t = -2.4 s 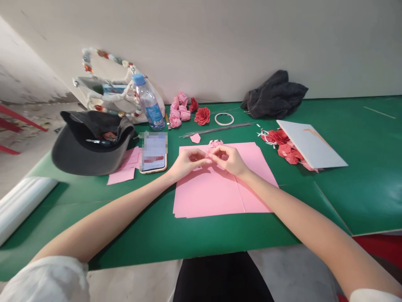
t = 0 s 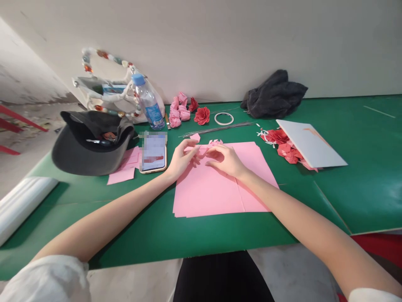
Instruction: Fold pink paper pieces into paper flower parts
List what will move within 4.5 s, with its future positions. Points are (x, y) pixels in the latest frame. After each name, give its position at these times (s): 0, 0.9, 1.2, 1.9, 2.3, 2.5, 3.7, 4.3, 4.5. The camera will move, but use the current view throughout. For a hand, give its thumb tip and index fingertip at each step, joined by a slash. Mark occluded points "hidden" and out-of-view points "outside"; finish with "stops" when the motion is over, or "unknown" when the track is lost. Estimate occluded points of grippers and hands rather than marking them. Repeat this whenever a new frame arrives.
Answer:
left hand: (202, 147)/(199, 144) (205, 151)/(202, 155) (207, 154)/(206, 158) (210, 159)/(211, 160) (210, 159)/(210, 160) (210, 159)/(210, 161) (207, 154)/(208, 158) stops
right hand: (205, 164)/(206, 155) (211, 153)/(210, 150) (211, 153)/(210, 152) (210, 154)/(210, 154) (209, 155)/(209, 155) (208, 156)/(208, 156) (211, 155)/(209, 156) (209, 157)/(208, 154) (209, 159)/(208, 156)

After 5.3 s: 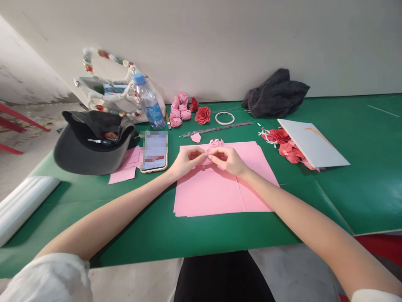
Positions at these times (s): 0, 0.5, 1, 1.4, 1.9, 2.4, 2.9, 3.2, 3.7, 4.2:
left hand: (209, 156)/(207, 159) (203, 147)/(200, 150) (209, 157)/(206, 155) (206, 153)/(205, 149) (206, 154)/(203, 151) (209, 159)/(205, 153) (208, 158)/(202, 151) (207, 156)/(201, 150) (209, 160)/(206, 154) (211, 160)/(210, 160)
right hand: (209, 158)/(209, 161) (215, 153)/(213, 151) (207, 165)/(204, 165) (211, 156)/(209, 160) (208, 159)/(214, 156) (210, 158)/(215, 155) (210, 158)/(211, 143) (214, 151)/(210, 142) (214, 151)/(209, 147) (212, 154)/(214, 153)

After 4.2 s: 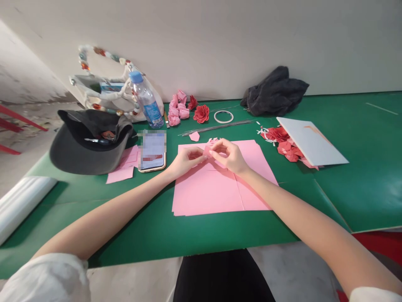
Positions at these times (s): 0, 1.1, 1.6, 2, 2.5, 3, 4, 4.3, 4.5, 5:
small folded pink paper piece: (207, 152) (207, 153) (209, 155) (208, 154) (207, 152) (209, 146) (210, 145) (213, 146) (210, 145) (207, 148)
left hand: (209, 159)/(209, 159) (207, 155)/(208, 160) (209, 158)/(209, 162) (209, 156)/(209, 161) (208, 154)/(208, 159) (209, 150)/(210, 158) (209, 144)/(209, 152) (216, 149)/(213, 154) (211, 144)/(207, 149) (206, 143)/(202, 134)
right hand: (211, 153)/(212, 151) (212, 154)/(206, 153) (210, 153)/(210, 155) (209, 153)/(210, 156) (208, 152)/(209, 154) (211, 148)/(211, 151) (217, 146)/(215, 147) (216, 147)/(215, 150) (217, 147)/(216, 150) (217, 159)/(217, 158)

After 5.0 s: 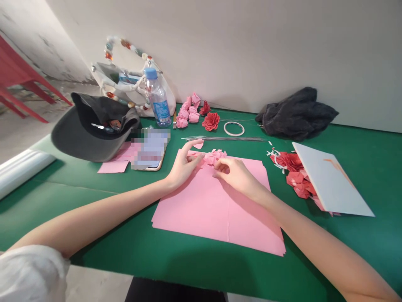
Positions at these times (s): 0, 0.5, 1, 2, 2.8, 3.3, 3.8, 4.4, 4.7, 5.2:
small folded pink paper piece: (206, 160) (213, 160) (213, 163) (215, 162) (213, 165) (216, 170) stops
left hand: (205, 155)/(205, 144) (213, 161)/(214, 164) (216, 166)/(213, 170) (216, 166)/(215, 170) (215, 170)/(212, 175) stops
right hand: (214, 174)/(214, 173) (218, 163)/(214, 164) (215, 163)/(214, 164) (215, 159)/(215, 164) (213, 164)/(214, 168) (222, 171)/(223, 171) (218, 175)/(216, 172) (217, 173)/(218, 172) (217, 174)/(218, 173) (217, 174)/(217, 176)

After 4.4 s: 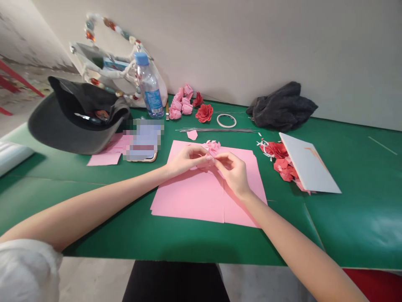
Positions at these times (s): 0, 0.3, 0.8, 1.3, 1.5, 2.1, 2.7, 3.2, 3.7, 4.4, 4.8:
small folded pink paper piece: (212, 159) (212, 159) (211, 159) (209, 160) (206, 165) (210, 160) (212, 157) (213, 157) (211, 155) (213, 156) (214, 159)
left hand: (212, 159)/(211, 160) (212, 158)/(211, 161) (212, 159)/(210, 162) (210, 155)/(211, 152) (211, 158)/(208, 155) (210, 156)/(208, 151) (212, 157)/(210, 154) (211, 167)/(210, 159) (211, 166)/(211, 159) (213, 160)/(212, 162) (212, 159)/(211, 155)
right hand: (213, 160)/(214, 160) (213, 162)/(213, 161) (213, 161)/(212, 164) (216, 160)/(213, 158) (210, 168)/(206, 168) (214, 164)/(211, 166) (211, 164)/(219, 165) (213, 163)/(222, 162) (213, 163)/(222, 151) (216, 159)/(218, 159) (214, 164)/(212, 158)

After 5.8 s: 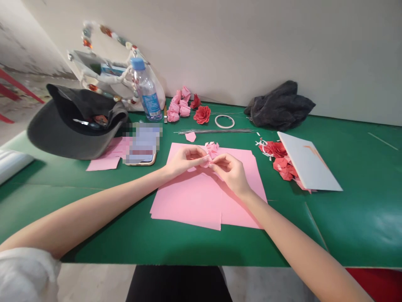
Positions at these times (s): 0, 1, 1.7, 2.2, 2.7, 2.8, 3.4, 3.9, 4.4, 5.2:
small folded pink paper piece: (209, 161) (210, 160) (211, 160) (208, 161) (210, 158) (210, 158) (211, 159) (205, 151) (211, 159) (217, 161)
left hand: (211, 160)/(208, 161) (210, 160)/(207, 161) (211, 162)/(207, 162) (210, 159)/(205, 161) (211, 164)/(209, 159) (210, 164)/(208, 158) (211, 164)/(209, 162) (204, 148)/(203, 146) (209, 159)/(208, 155) (212, 162)/(208, 162)
right hand: (209, 165)/(212, 164) (211, 164)/(213, 166) (213, 162)/(212, 164) (211, 165)/(208, 165) (211, 163)/(212, 167) (210, 164)/(213, 168) (217, 158)/(215, 163) (207, 167)/(211, 159) (210, 166)/(210, 157) (214, 162)/(213, 157)

